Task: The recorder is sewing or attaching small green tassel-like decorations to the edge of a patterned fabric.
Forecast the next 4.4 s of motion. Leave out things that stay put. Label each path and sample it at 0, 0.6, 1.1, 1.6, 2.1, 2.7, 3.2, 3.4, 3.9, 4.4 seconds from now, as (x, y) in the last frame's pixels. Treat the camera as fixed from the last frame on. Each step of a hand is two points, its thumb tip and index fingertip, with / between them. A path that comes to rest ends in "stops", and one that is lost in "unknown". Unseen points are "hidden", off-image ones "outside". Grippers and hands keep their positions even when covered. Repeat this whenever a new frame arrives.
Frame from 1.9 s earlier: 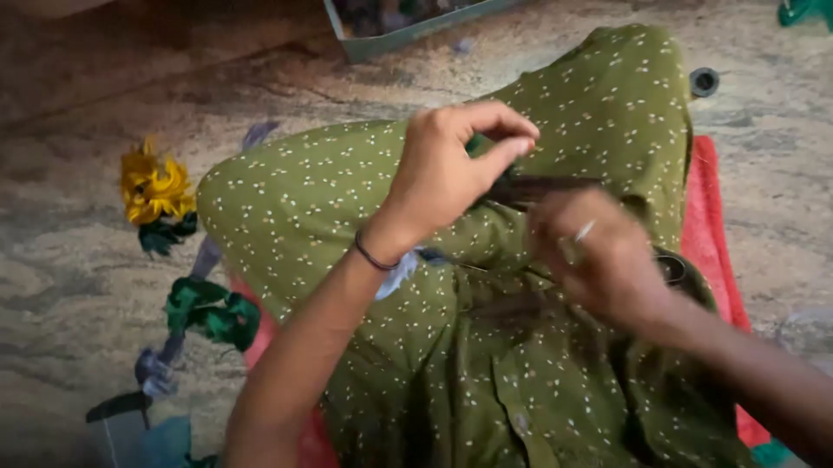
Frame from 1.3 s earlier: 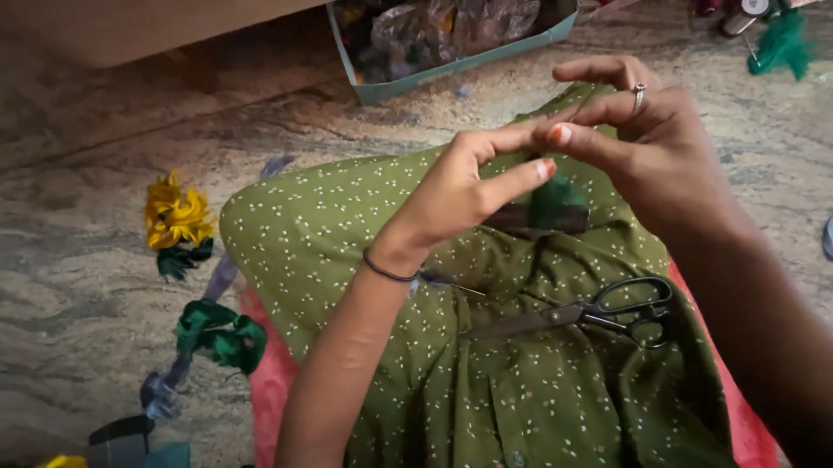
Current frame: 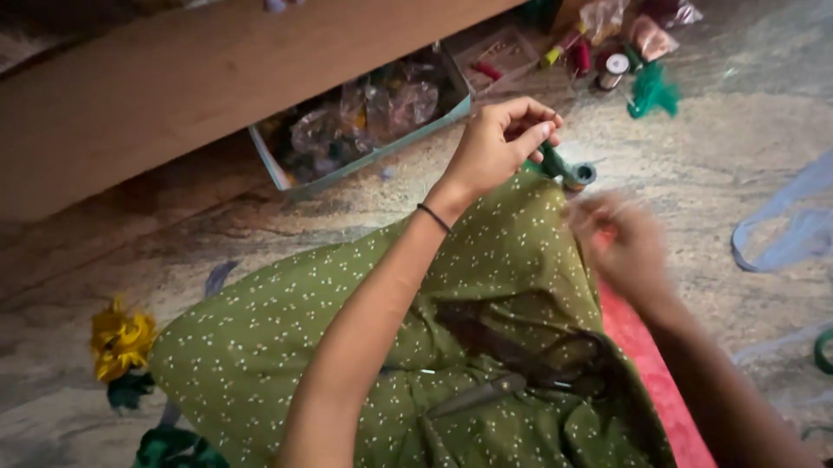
green thread bundle on a needle: (549, 159) (545, 186) (541, 162) (542, 138) (581, 203) (592, 217) (581, 221) (573, 224) (565, 231) (559, 227)
dark brown comb: (492, 341) (492, 341) (492, 341) (452, 353) (624, 198) (607, 244) (675, 138) (653, 185) (620, 203) (613, 216)
left hand: (550, 126)/(559, 125) (555, 154)/(554, 131) (554, 160)/(554, 132) (564, 60)/(579, 54) (565, 235)/(579, 231) (552, 262)/(565, 257) (526, 258)/(537, 253) (522, 259)/(533, 254) (521, 260)/(532, 255) (502, 260)/(513, 255)
right hand: (579, 217)/(576, 211) (549, 151)/(549, 142) (540, 179)/(538, 179) (457, 386)/(463, 348) (644, 227)/(642, 224) (604, 270)/(599, 231) (657, 190)/(658, 159) (620, 228)/(594, 192) (607, 231)/(574, 198) (627, 220)/(620, 211)

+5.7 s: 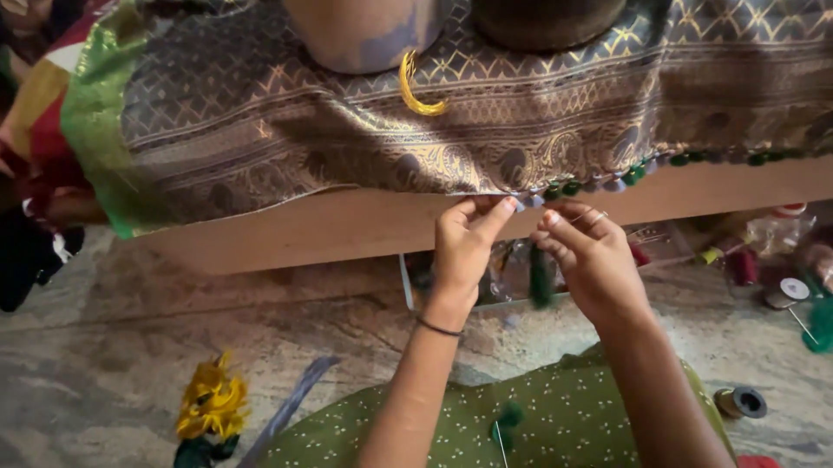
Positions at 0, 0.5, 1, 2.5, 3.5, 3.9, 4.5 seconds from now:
green thread bundle on a needle: (540, 273) (510, 270) (508, 254) (521, 257) (526, 255) (529, 242) (579, 262)
grey and gold patterned saree: (488, 110) (489, 109) (500, 113) (506, 113) (514, 112) (515, 116) (530, 119)
left hand: (509, 204)/(513, 202) (495, 193)/(503, 194) (496, 200)/(499, 199) (502, 195)/(516, 208) (507, 195)/(516, 198) (516, 198)/(519, 208) (554, 201)/(561, 185)
right hand: (555, 217)/(550, 209) (523, 232)/(514, 217) (513, 223)/(502, 210) (518, 217)/(509, 210) (561, 211)/(564, 200) (534, 176)/(534, 165) (579, 168)/(572, 167)

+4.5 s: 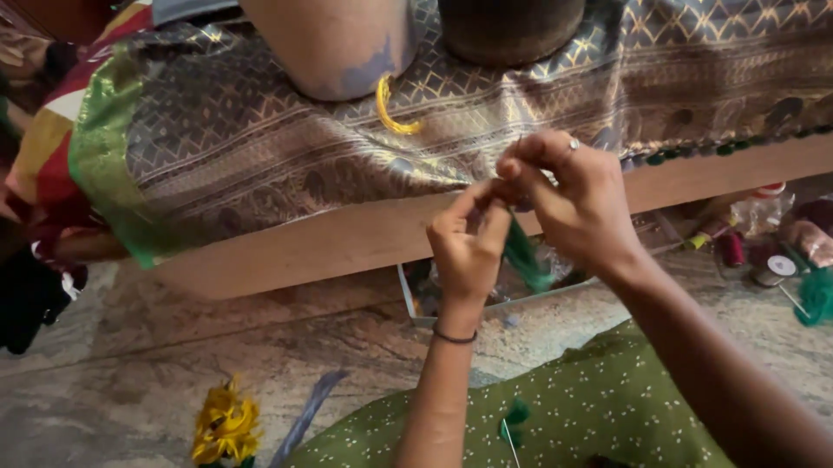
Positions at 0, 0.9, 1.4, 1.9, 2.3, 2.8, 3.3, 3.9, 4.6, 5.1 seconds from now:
green thread bundle on a needle: (523, 254) (507, 222) (508, 178) (509, 125) (493, 278) (491, 233) (505, 230) (514, 245) (497, 267) (472, 250)
dark brown comb: hidden (616, 467) (616, 467) (616, 467) (616, 467) (616, 467) (616, 467) (616, 467) outside (563, 256)
grey and gold patterned saree: (469, 120) (483, 132) (483, 136) (475, 119) (488, 118) (498, 114) (486, 113) (509, 134) (470, 169) (472, 136)
left hand: (497, 197)/(503, 181) (481, 213)/(502, 204) (479, 223)/(503, 211) (489, 207)/(483, 188) (482, 218)/(460, 220) (491, 227)/(475, 229) (493, 216)/(493, 211) (496, 214)/(505, 211) (477, 219)/(485, 217) (469, 211)/(480, 214)
right hand: (513, 163)/(507, 163) (534, 85)/(527, 97) unknown

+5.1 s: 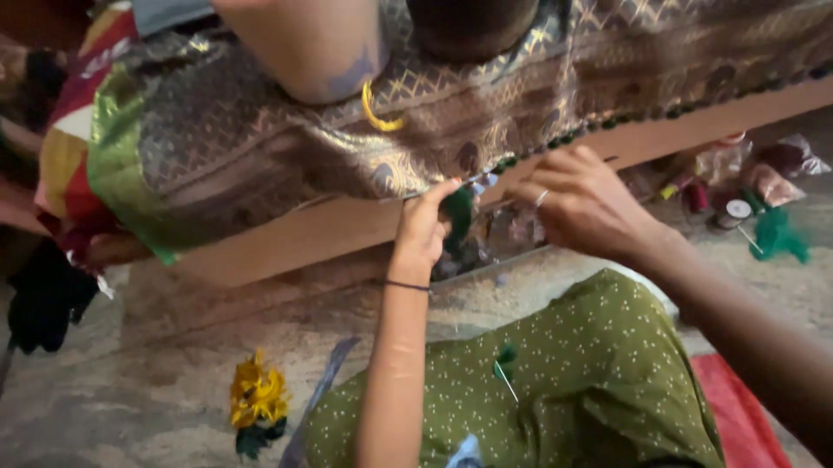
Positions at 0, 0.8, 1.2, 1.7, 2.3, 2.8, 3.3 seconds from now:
green thread bundle on a needle: (458, 217) (454, 220) (460, 223) (466, 227) (460, 239) (440, 245) (441, 235)
dark brown comb: (527, 208) (504, 234) (524, 205) (528, 233) hidden hidden hidden
left hand: (452, 182)/(463, 184) (447, 185)/(456, 187) (452, 188)/(456, 183) (452, 190)/(467, 197) (448, 211)/(448, 217) (443, 201)/(454, 205) (435, 201)/(437, 201)
right hand: (539, 199)/(514, 191) (533, 236)/(517, 223) (513, 191)/(501, 193) (530, 234)/(522, 228) (440, 193)/(448, 213) (446, 214)/(434, 215) (364, 118)/(366, 109)

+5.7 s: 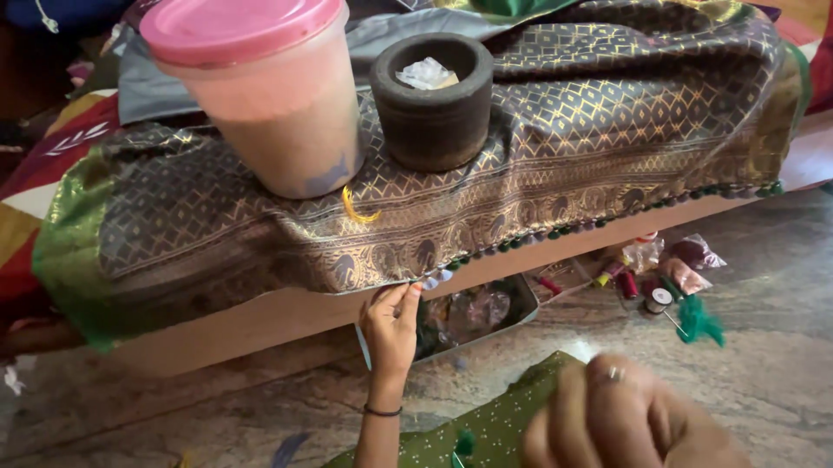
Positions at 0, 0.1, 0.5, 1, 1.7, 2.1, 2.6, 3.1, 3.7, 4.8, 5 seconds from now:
green thread bundle on a needle: (422, 325) (421, 326) (418, 331) (417, 335) (415, 322) (393, 315) (392, 318) (412, 327) (407, 328) (407, 316) (405, 314)
thin gold thread strand: hidden hidden (696, 434) hidden hidden hidden hidden (401, 292) (401, 293) (407, 293) (401, 285)
left hand: (416, 287)/(413, 284) (412, 288)/(411, 285) (409, 293)/(406, 291) (410, 293)/(411, 291) (409, 291)/(412, 293) (404, 294)/(405, 294) (396, 297)/(392, 292) (400, 298)/(406, 295) (395, 297)/(404, 295) (396, 293)/(405, 289) (394, 291)/(398, 287)
right hand: (646, 428)/(617, 441) (694, 457)/(666, 464) (702, 407)/(673, 399) outside (430, 274)/(430, 284) (368, 285)/(372, 276) (386, 285)/(380, 279) (421, 305)/(410, 293) (405, 300)/(399, 288) (408, 294)/(402, 286) (420, 290)/(416, 281)

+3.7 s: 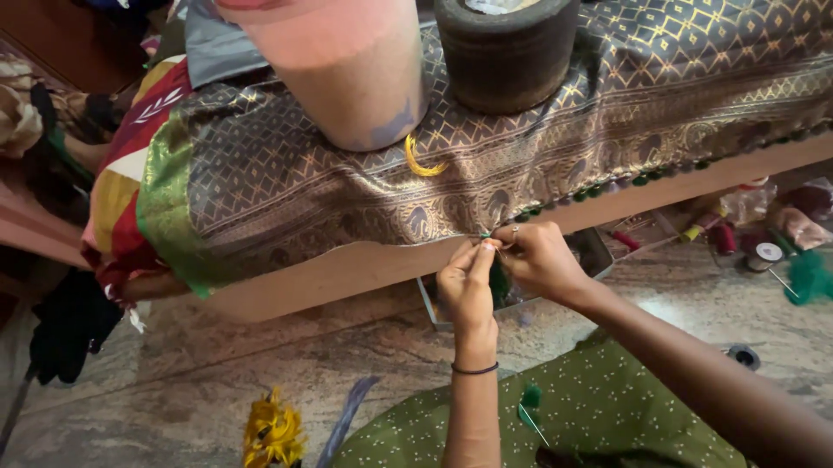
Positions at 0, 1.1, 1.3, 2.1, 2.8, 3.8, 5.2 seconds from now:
left hand: (487, 245)/(495, 243) (489, 241)/(498, 236) (487, 238)/(490, 234) (484, 241)/(488, 239) (488, 241)/(490, 249) (483, 253)/(481, 232) (478, 243)/(479, 245)
right hand: (497, 249)/(490, 236) (500, 242)/(492, 233) (517, 237)/(513, 227) (501, 243)/(492, 232) (516, 249)/(509, 238) (503, 236)/(499, 237) (504, 246)/(501, 245)

